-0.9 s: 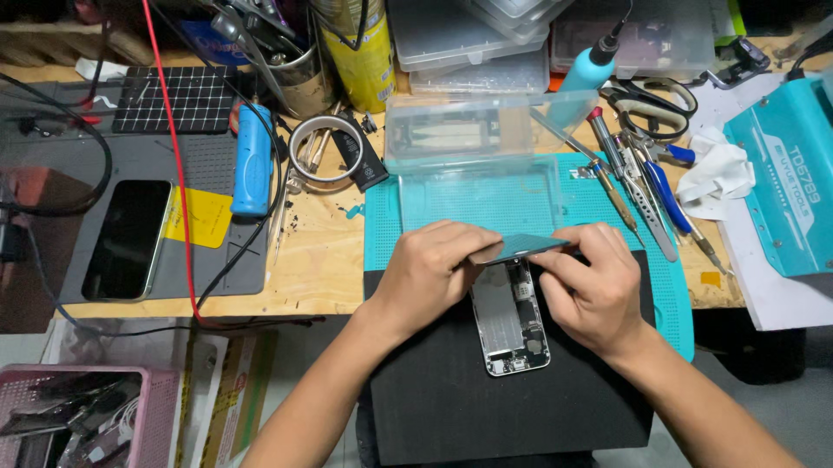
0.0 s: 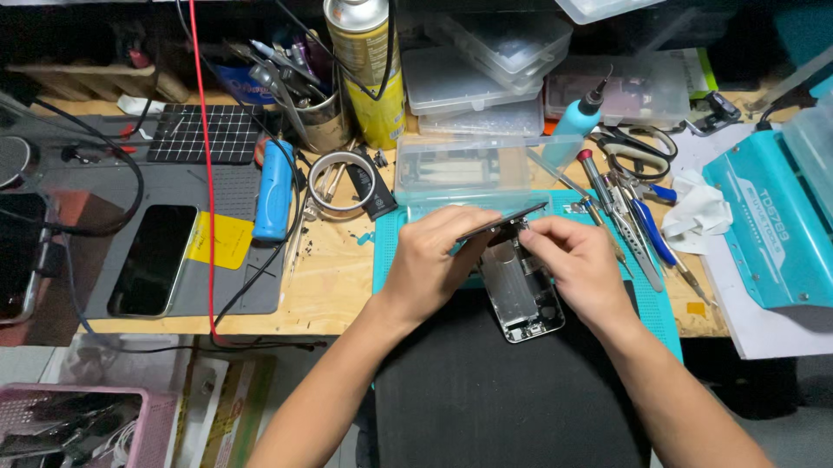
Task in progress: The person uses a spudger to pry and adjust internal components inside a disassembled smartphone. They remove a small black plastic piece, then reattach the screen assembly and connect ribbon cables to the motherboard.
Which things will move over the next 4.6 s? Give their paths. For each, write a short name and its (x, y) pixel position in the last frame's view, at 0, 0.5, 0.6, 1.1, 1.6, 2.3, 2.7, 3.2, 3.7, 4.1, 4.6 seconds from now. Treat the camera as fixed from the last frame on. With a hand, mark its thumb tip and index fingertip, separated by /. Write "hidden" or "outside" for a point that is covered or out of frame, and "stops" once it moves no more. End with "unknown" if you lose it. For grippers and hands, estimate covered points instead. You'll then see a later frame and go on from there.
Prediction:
opened smartphone body: (521, 289) (528, 277) (528, 275) (526, 279) (522, 283) (526, 303) (517, 311) (523, 348) (518, 353) (512, 357) (519, 342)
smartphone screen assembly: (502, 221) (506, 214) (507, 213) (501, 220) (491, 225) (477, 224) (456, 202) (468, 195) (476, 202) (482, 210) (467, 194)
left hand: (491, 236)/(497, 214) (496, 230)/(500, 206) (494, 229)/(500, 206) (492, 234)/(496, 209) (486, 238)/(491, 213) (490, 250)/(499, 217) (480, 245)/(490, 245) (493, 253)/(493, 273) (495, 261)/(496, 281) (498, 265)/(489, 285) (492, 252)/(495, 273)
right hand: (526, 237)/(518, 238) (536, 227)/(520, 228) (535, 227)/(519, 227) (532, 229)/(520, 232) (531, 232)/(514, 229) (524, 247)/(510, 250) (535, 243)/(522, 230) (531, 296)/(533, 276) (537, 303)/(526, 287) (534, 326)/(523, 295) (554, 280)/(532, 257)

